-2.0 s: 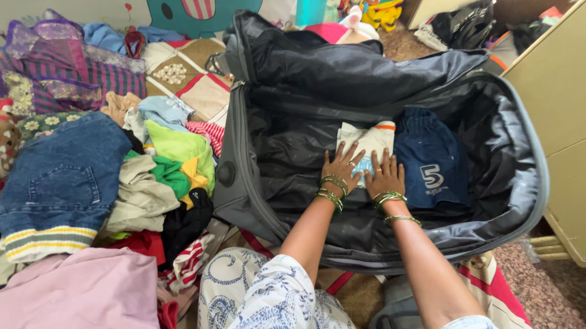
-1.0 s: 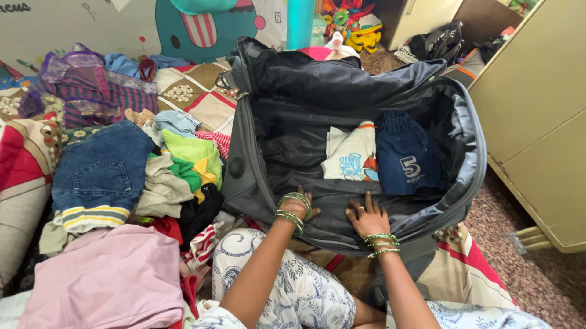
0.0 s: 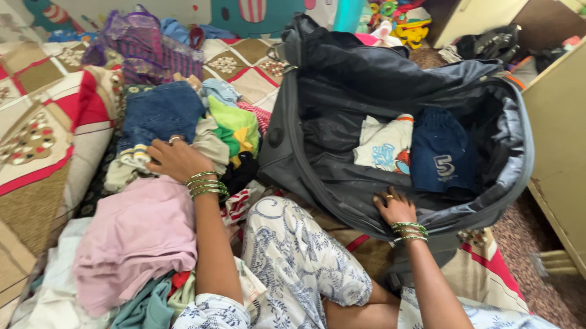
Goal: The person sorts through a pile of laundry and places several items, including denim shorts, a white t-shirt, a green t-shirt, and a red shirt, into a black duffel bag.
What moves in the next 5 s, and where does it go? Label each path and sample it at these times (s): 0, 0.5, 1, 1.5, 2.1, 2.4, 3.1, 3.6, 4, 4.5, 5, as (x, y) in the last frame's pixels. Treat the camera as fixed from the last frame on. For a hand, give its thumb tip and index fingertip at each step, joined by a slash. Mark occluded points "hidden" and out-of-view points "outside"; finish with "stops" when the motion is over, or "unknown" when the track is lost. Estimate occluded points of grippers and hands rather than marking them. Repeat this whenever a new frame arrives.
denim shorts with striped waistband: (160, 119) (164, 118) (185, 124) (231, 126) (256, 149) (277, 149) (351, 193) (378, 165) (397, 177) (428, 164) (447, 167)
left hand: (183, 144)/(179, 145) (182, 156)/(155, 136) (199, 144)/(184, 137) (245, 153)/(240, 134) (237, 144)/(226, 133) (254, 110)/(244, 95) (318, 164)/(340, 133) (389, 120)/(412, 107) (415, 127)/(435, 111) (411, 133)/(447, 107) (407, 142)/(439, 122)
right hand: (375, 199)/(378, 192) (372, 200)/(376, 192) (330, 151)/(334, 133) (242, 155)/(221, 120) (283, 123)/(291, 109) (317, 135)/(334, 86) (412, 168)/(416, 144) (460, 141)/(443, 118) (444, 180)/(437, 137) (465, 137)/(485, 120) (454, 130)/(479, 105)

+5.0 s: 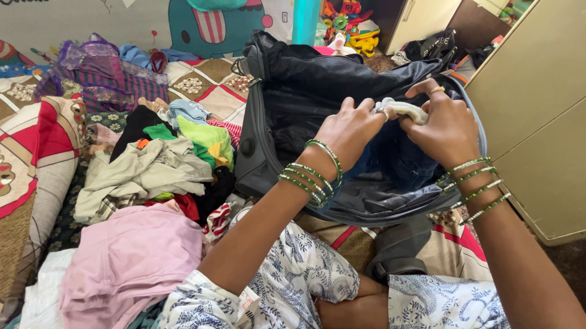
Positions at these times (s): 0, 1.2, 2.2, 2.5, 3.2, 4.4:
denim shorts with striped waistband: (396, 151) (368, 112) (348, 117) (353, 108) (371, 129) (414, 110)
left hand: (360, 134)/(384, 113) (371, 109)/(364, 90) (352, 125)/(345, 86) (360, 135)/(357, 114) (363, 156)/(363, 145) (399, 151)/(403, 119)
right hand: (398, 119)/(414, 94) (394, 108)/(390, 91) (381, 110)/(379, 104) (398, 98)/(402, 79) (388, 158)/(386, 137) (409, 153)/(417, 131)

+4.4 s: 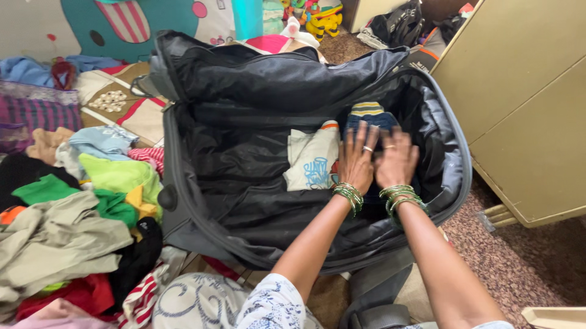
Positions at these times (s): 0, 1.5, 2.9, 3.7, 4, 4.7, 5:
denim shorts with striped waistband: (376, 137) (389, 283) stops
beige crocodile print t-shirt: (60, 243) (60, 243) (143, 184) (238, 196) (251, 182) (306, 180) (342, 223)
left hand: (366, 164)/(366, 127) (290, 230)/(285, 224) (63, 231)/(3, 210) (92, 232)/(71, 203) (20, 185)/(50, 154) (275, 233)/(282, 163) (314, 268)/(341, 212)
right hand: (378, 161)/(384, 135) (309, 226)/(306, 216) (43, 217)/(52, 172) (254, 201)/(256, 170) (315, 197)/(303, 174) (310, 197)/(311, 120) (342, 260)/(308, 196)

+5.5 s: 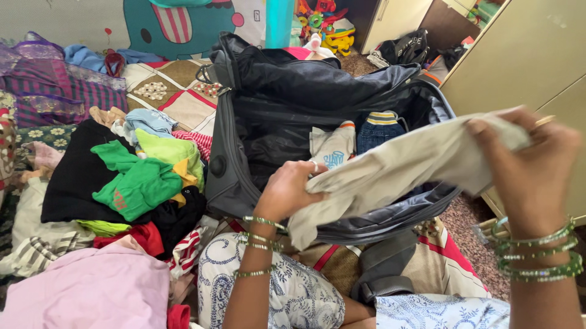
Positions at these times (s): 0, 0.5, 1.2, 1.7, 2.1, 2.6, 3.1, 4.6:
beige crocodile print t-shirt: (403, 166) (418, 155) (385, 161) (384, 151) (388, 150) (358, 144) (364, 142) (410, 141)
left hand: (331, 195)/(330, 172) (288, 179)/(286, 165) (317, 100)/(303, 111) (399, 100)/(397, 91) (397, 113)/(412, 79) (357, 71)/(362, 40) (344, 64)/(348, 39) (370, 108)/(373, 65)
right hand: (474, 123)/(482, 126) (580, 96)/(574, 94) (467, 107)/(471, 118) (404, 101)/(406, 106) (434, 96)/(421, 95) (401, 150)/(402, 128) (418, 120)/(412, 111) (474, 70)/(475, 56)

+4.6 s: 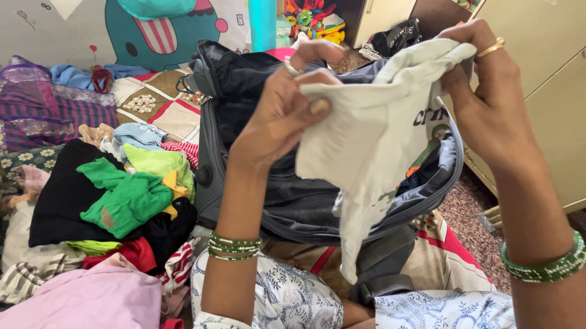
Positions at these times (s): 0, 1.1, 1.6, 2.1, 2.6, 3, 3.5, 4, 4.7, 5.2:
beige crocodile print t-shirt: (385, 137) (394, 145) (411, 136) (409, 138) (396, 124) (355, 164) (327, 161) (315, 177) (319, 157) (327, 149)
left hand: (334, 107)/(334, 62) (520, 175)/(516, 144) (393, 121)/(395, 94) (379, 136)/(390, 128) (326, 133)/(322, 126) (316, 142)/(338, 143) (290, 148)/(311, 136) (287, 157)/(307, 138) (312, 134)/(321, 133) (314, 136)/(294, 121)
right hand: (443, 59)/(443, 43) (378, 112)/(388, 93) (470, 59)/(483, 34) (422, 68)/(438, 40) (403, 97)/(406, 73) (365, 176)/(355, 153) (332, 148)/(348, 119) (296, 165)/(292, 142) (338, 192)/(319, 152) (333, 178)/(322, 154)

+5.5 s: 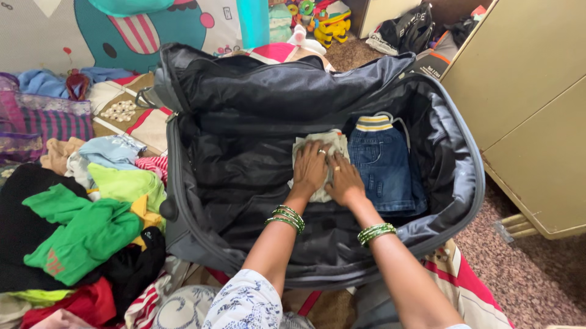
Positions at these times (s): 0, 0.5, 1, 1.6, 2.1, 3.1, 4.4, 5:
beige crocodile print t-shirt: (322, 163) (327, 162) (317, 189) stops
green t-shirt: (84, 233) (84, 233) (84, 233) (83, 230) (93, 212) (111, 228) (373, 162) (367, 139)
left hand: (325, 165)/(329, 144) (332, 163)/(333, 139) (325, 219)/(314, 208) (110, 249)/(68, 238) (117, 251)/(72, 218) outside (343, 221)/(301, 129) (223, 24)/(248, 22)
right hand: (324, 181)/(330, 155) (323, 195)/(327, 177) (315, 223)/(316, 207) (171, 285)/(166, 279) (93, 244)/(126, 203) (186, 169)/(177, 165) (448, 68)/(420, 71) (517, 72)/(523, 57)

